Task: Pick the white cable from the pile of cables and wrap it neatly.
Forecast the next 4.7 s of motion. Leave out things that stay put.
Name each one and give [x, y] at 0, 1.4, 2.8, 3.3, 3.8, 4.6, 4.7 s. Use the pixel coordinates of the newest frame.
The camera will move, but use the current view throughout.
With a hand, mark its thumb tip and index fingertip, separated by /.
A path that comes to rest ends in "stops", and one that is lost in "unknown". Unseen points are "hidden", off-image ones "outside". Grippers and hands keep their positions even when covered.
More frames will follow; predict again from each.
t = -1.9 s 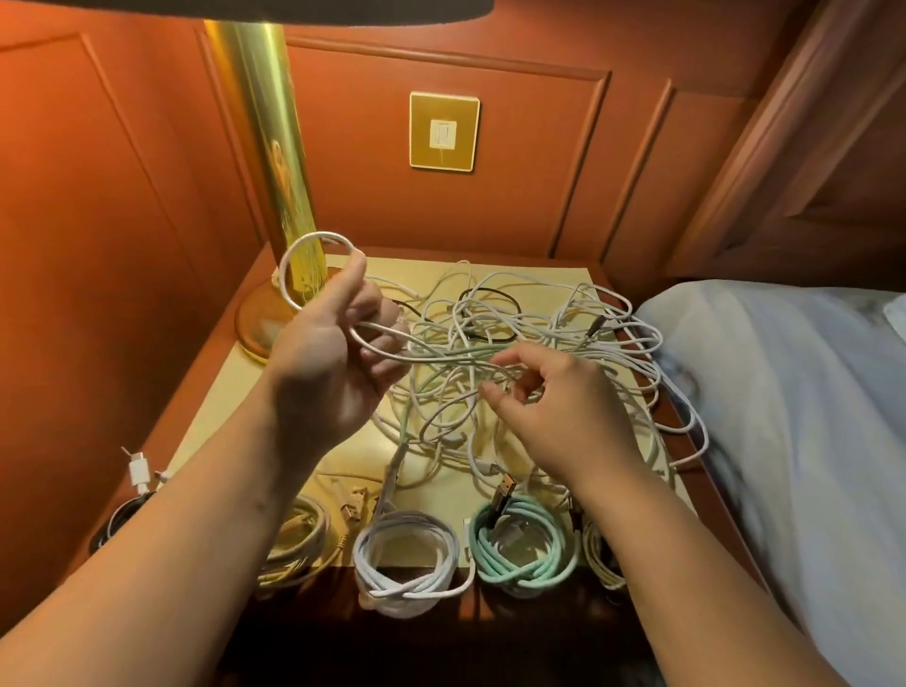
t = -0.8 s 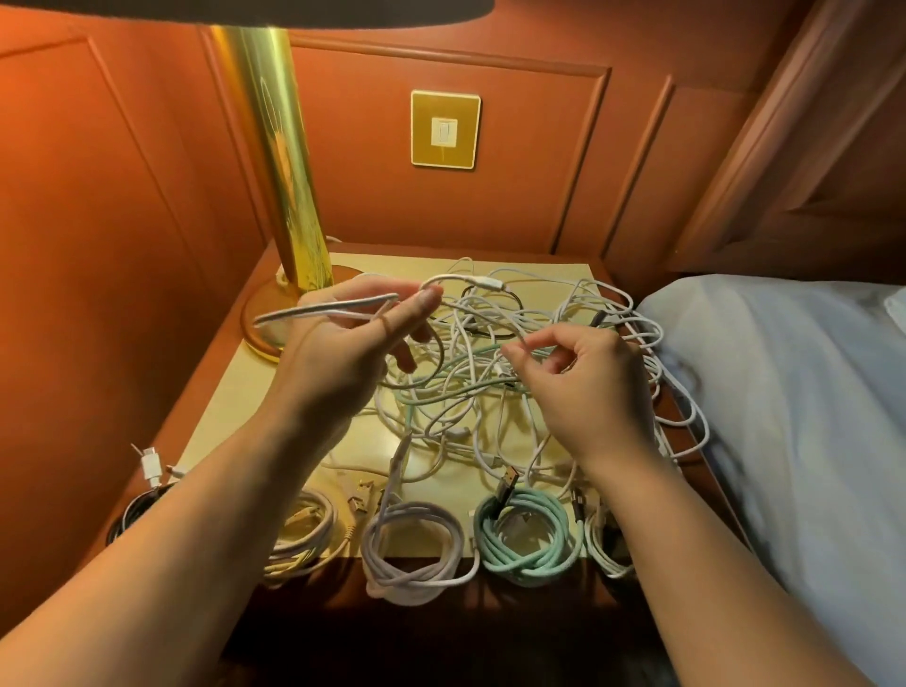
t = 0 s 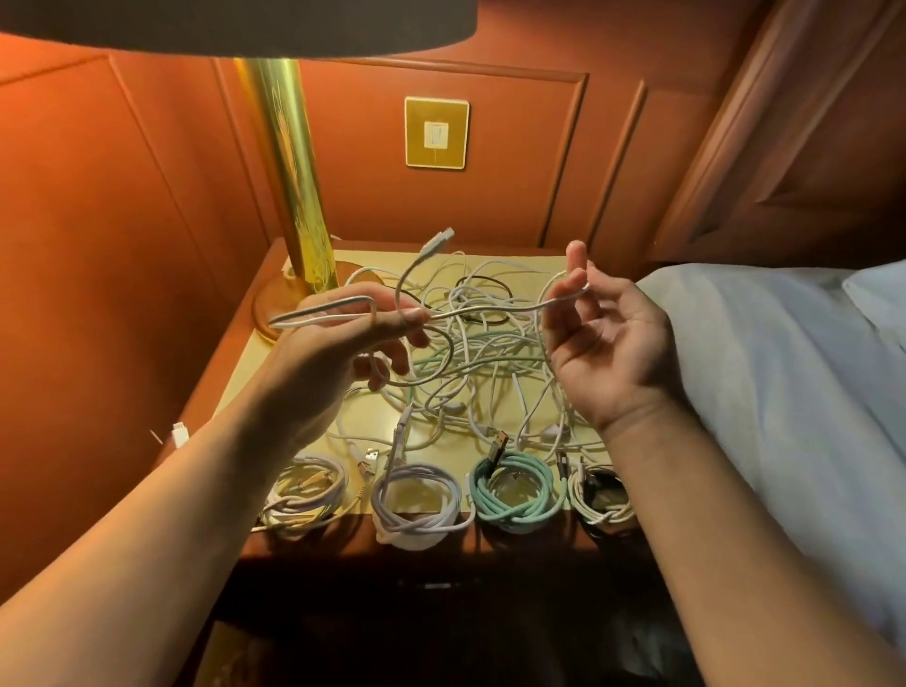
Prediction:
white charging cable: [432, 323] [404, 551] [561, 554] [580, 569] [599, 584] [589, 510] [585, 511]
left hand: [423, 321]/[424, 326] [474, 520]/[487, 519] [509, 390]/[492, 455] unknown
right hand: [571, 276]/[557, 259] [519, 527]/[510, 531] [580, 388]/[594, 428] unknown

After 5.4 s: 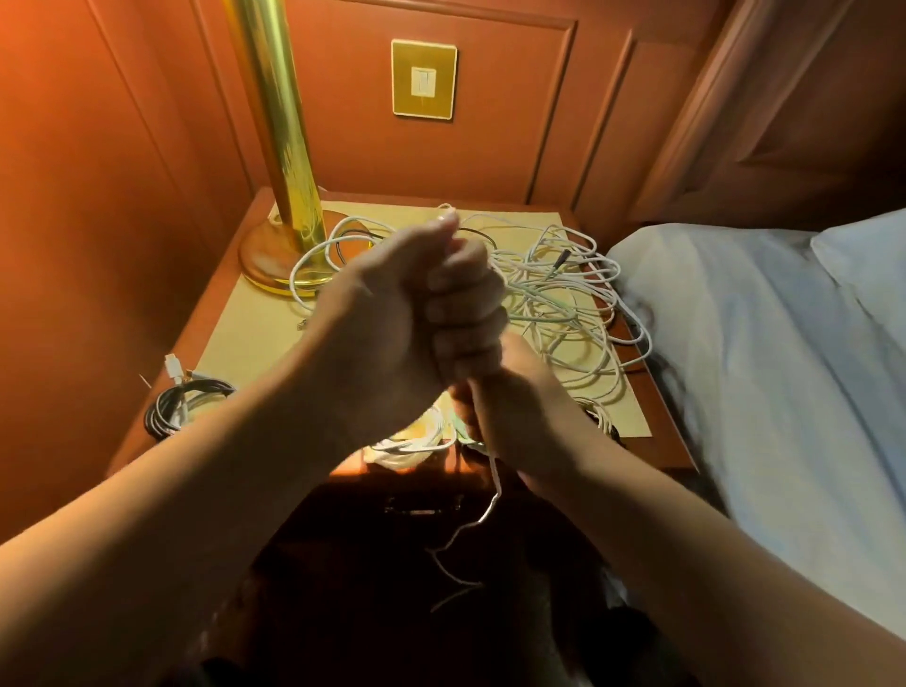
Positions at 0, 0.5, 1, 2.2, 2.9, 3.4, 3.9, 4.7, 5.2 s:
white charging cable: [490, 456] [438, 345] [483, 292] [479, 292] [461, 344] [460, 337] [482, 323] [417, 335] [407, 299]
left hand: [466, 226]/[437, 288] [365, 178]/[434, 170] [481, 294]/[513, 371] [475, 261]/[468, 365] [431, 234]/[447, 266] [458, 254]/[482, 317] [503, 291]/[459, 371] [435, 235]/[404, 274] [388, 218]/[451, 238]
right hand: [442, 336]/[468, 390] [474, 346]/[503, 402] [520, 257]/[513, 245] [495, 287]/[493, 297] [455, 332]/[458, 406] [472, 355]/[471, 408] [507, 292]/[522, 298] [497, 318]/[525, 395] [486, 324]/[550, 400]

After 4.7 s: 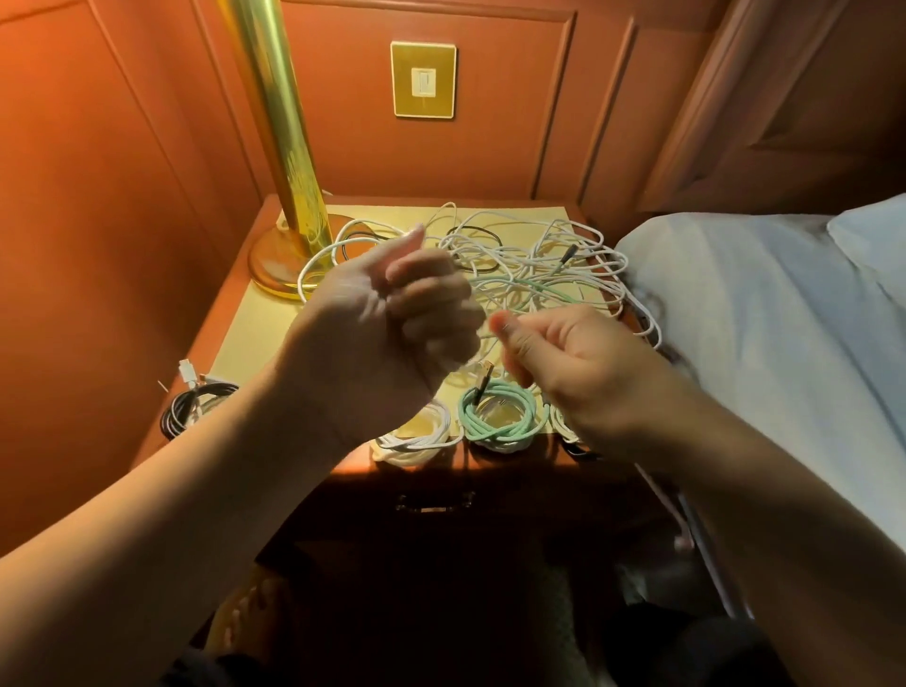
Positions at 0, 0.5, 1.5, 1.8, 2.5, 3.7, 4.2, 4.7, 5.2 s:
white charging cable: [418, 333] [407, 297] [437, 383] [458, 388] [450, 365] [470, 363] [490, 345] [465, 413] [437, 358]
left hand: [432, 233]/[401, 273] [386, 218]/[449, 236] unknown
right hand: [496, 313]/[528, 389] [485, 320]/[551, 393] [483, 338]/[457, 378] [477, 323]/[474, 374] [489, 354]/[488, 398] [483, 353]/[468, 383] [459, 404]/[467, 359] [443, 488]/[455, 455] [427, 473]/[435, 457]

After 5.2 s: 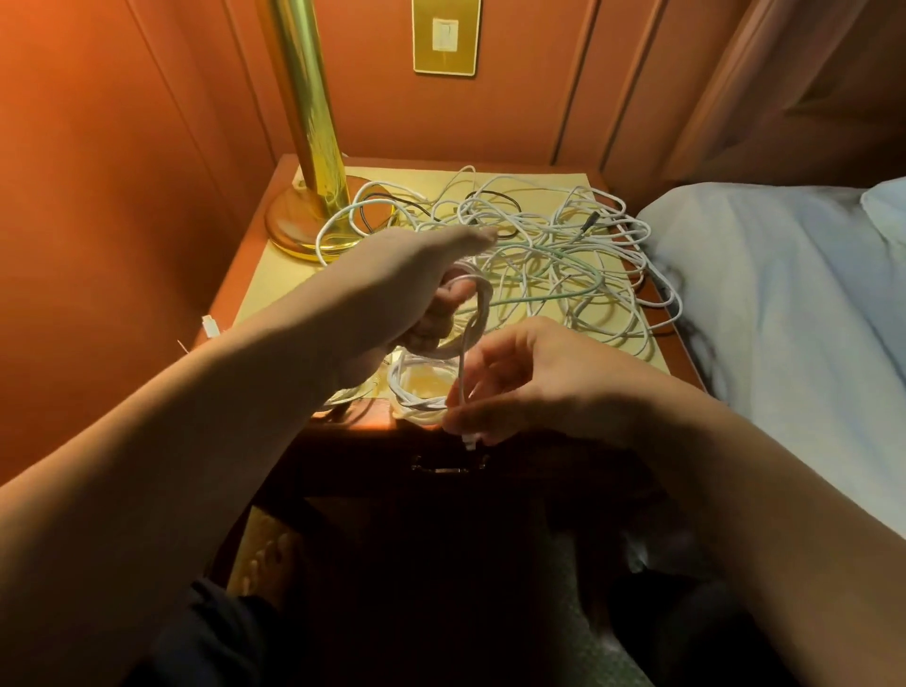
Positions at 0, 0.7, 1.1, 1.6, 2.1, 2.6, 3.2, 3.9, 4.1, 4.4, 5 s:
white charging cable: [464, 314] [468, 319] [480, 331] [528, 230] [466, 221] [431, 243] [416, 222] [394, 218] [362, 222] [302, 226] [54, 148]
left hand: [494, 234]/[466, 292] [484, 215]/[481, 258] [481, 234]/[494, 273] [509, 289]/[475, 286] [480, 269]/[476, 273] [458, 288]/[449, 289] [416, 221]/[433, 263] [409, 228]/[374, 272] [396, 224]/[384, 274] [355, 221]/[325, 293] [210, 183]/[192, 241]
right hand: [451, 427]/[458, 413] [477, 293]/[480, 311] [478, 279]/[484, 336] [567, 198]/[556, 249] [510, 212]/[512, 253] [483, 237]/[493, 262] [479, 220]/[476, 255] [460, 207]/[455, 261] [430, 202]/[442, 261] [385, 212]/[393, 248] [286, 174]/[273, 230]

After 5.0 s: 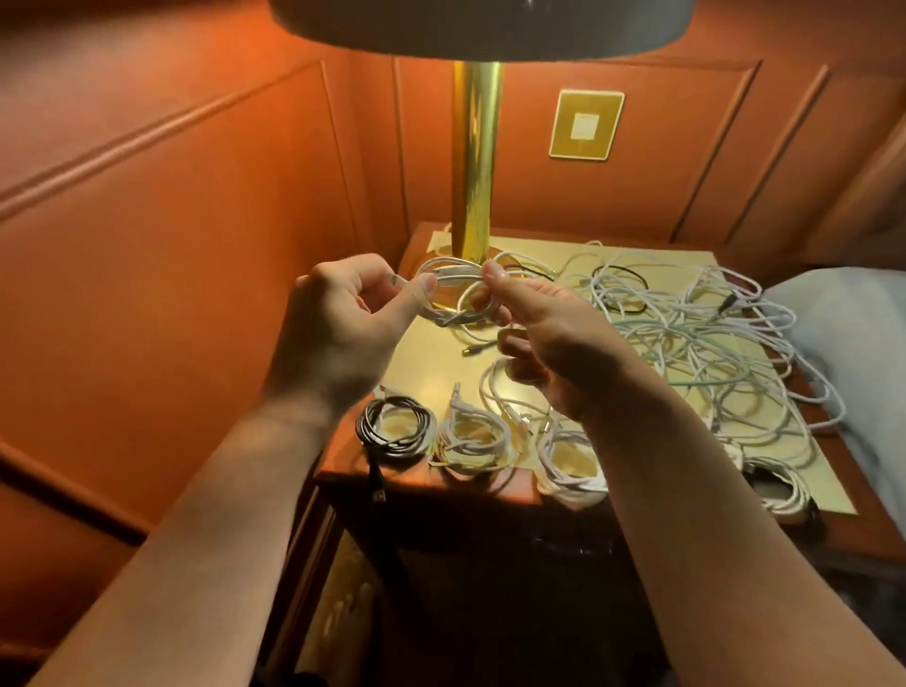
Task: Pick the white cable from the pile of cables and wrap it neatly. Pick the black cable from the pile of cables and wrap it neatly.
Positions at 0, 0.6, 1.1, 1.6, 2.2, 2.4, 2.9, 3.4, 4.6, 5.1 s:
white charging cable: [453, 290] [392, 323] [398, 369] [402, 362] [407, 353] stops
black USB cable: [620, 273] [620, 273] [620, 273] [620, 273] [620, 273] [527, 299] [495, 300] [513, 321] [538, 320] [503, 250]
left hand: [433, 273]/[405, 318] [386, 326]/[379, 324] [401, 339]/[376, 358] [469, 317]/[465, 323] [485, 343]/[480, 347] [484, 329]/[491, 342] [465, 276]/[453, 285] [534, 312]/[533, 299] [568, 321]/[559, 322] [527, 252]/[523, 269]
right hand: [487, 264]/[475, 314] [413, 305]/[419, 340] [477, 331]/[489, 332] [519, 370]/[514, 351] [512, 353]/[511, 339] [500, 343]/[486, 313] [517, 322]/[510, 320] [512, 312]/[504, 307] [546, 310]/[539, 303] [575, 301]/[577, 311]

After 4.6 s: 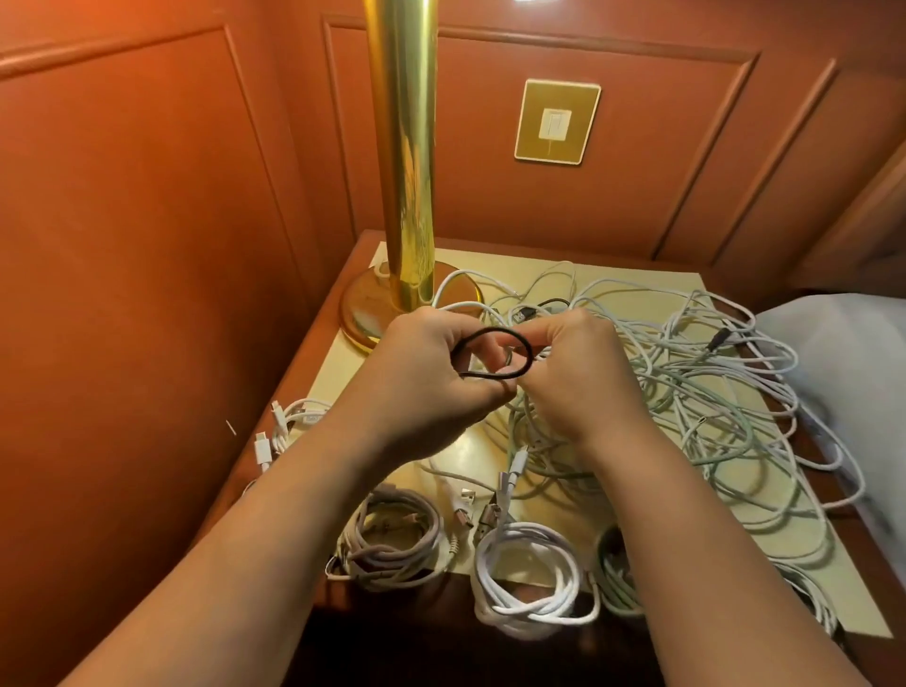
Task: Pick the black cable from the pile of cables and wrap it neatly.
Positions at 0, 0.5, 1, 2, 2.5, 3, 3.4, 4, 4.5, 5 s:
black USB cable: [498, 351] [458, 267] [504, 313] [402, 275] [498, 322] [619, 543] [623, 531] [617, 514] [504, 439] [558, 395]
left hand: [521, 375]/[508, 377] [465, 282]/[461, 305] [529, 339]/[525, 337] [418, 250]/[434, 261] [499, 409]/[512, 386] [570, 637]/[538, 547] [555, 521]/[526, 547] [564, 387]/[493, 446] [414, 284]/[431, 336] [492, 345]/[538, 378]
right hand: [500, 350]/[491, 341] [535, 339]/[539, 350] [504, 358]/[502, 357] [527, 353]/[539, 355] [635, 299]/[590, 252] [575, 443]/[562, 448] [567, 480]/[548, 455] [554, 396]/[568, 443] [482, 418]/[527, 507] [527, 400]/[538, 444]

